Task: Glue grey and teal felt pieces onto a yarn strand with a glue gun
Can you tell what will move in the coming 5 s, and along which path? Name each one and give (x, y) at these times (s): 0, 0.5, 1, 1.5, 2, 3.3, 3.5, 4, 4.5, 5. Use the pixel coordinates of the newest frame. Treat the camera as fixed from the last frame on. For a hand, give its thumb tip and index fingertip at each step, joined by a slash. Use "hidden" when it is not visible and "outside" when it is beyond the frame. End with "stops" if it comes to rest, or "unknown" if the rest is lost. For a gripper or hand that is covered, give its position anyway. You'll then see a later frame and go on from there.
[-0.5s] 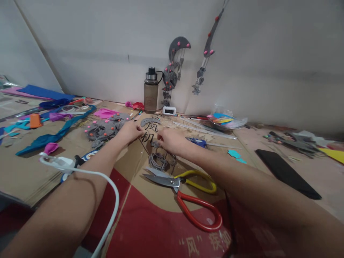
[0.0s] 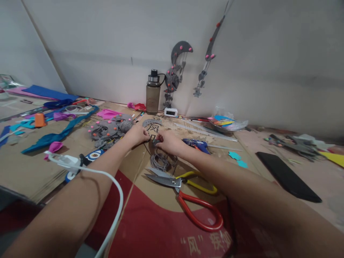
small grey felt piece: (155, 142) (151, 134) (151, 138) (150, 136) (151, 136) (151, 143) (151, 143) (152, 141) (151, 138) (151, 136)
left hand: (148, 137)/(147, 139) (148, 130)/(142, 134) (147, 129)/(145, 132) stops
right hand: (158, 145)/(157, 141) (152, 132)/(155, 138) (151, 143)/(152, 140) (154, 133)/(153, 141) (155, 134)/(154, 141) (158, 143)/(152, 138) (157, 145)/(152, 139) (154, 145)/(152, 140) (155, 139)/(150, 133) (155, 139)/(151, 133)

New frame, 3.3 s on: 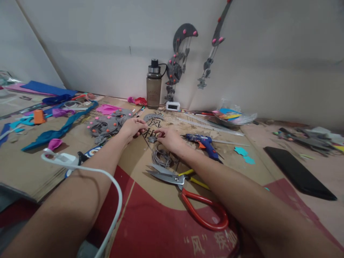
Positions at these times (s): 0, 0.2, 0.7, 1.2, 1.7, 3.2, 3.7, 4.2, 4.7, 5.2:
blue hot glue gun: (204, 143) (204, 143) (204, 143) (204, 143) (204, 143) (204, 143) (204, 142) (205, 142) (195, 126) (180, 128)
small grey felt piece: (152, 139) (152, 139) (152, 137) (151, 134) (151, 132) (150, 135) stops
left hand: (148, 125)/(145, 124) (148, 125)/(145, 123) (149, 126)/(146, 125) (149, 126)/(146, 125) (147, 126)/(146, 126) (148, 127)/(149, 125) (147, 129)/(149, 127) (150, 128)/(154, 129) (149, 124)/(150, 126) (150, 129)/(152, 129)
right hand: (159, 139)/(153, 134) (158, 141)/(152, 134) (155, 141)/(153, 135) (156, 134)/(151, 129) (155, 134)/(151, 128) (154, 137)/(150, 132) (182, 128)/(178, 126) (203, 149)/(210, 148) (194, 138)/(193, 134) (177, 139)/(178, 131)

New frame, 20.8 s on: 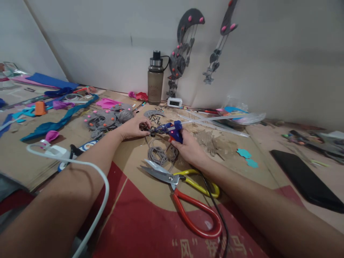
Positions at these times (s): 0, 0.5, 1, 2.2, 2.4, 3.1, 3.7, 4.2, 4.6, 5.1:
blue hot glue gun: (174, 130) (173, 129) (175, 129) (176, 130) (173, 129) (213, 129) (203, 132) (204, 135) stops
left hand: (149, 133)/(150, 129) (150, 133)/(150, 131) (150, 133)/(150, 132) (151, 133)/(150, 132) (151, 133)/(150, 132) (151, 128)/(151, 125) (148, 118)/(147, 119) (161, 119)/(157, 121) (150, 106)/(147, 109) (156, 138)/(153, 138)
right hand: (173, 140)/(172, 134) (171, 139)/(170, 133) (173, 139)/(172, 134) (174, 139)/(172, 134) (172, 139)/(171, 133) (209, 136)/(209, 136) (201, 136)/(206, 140) (200, 148)/(197, 146) stops

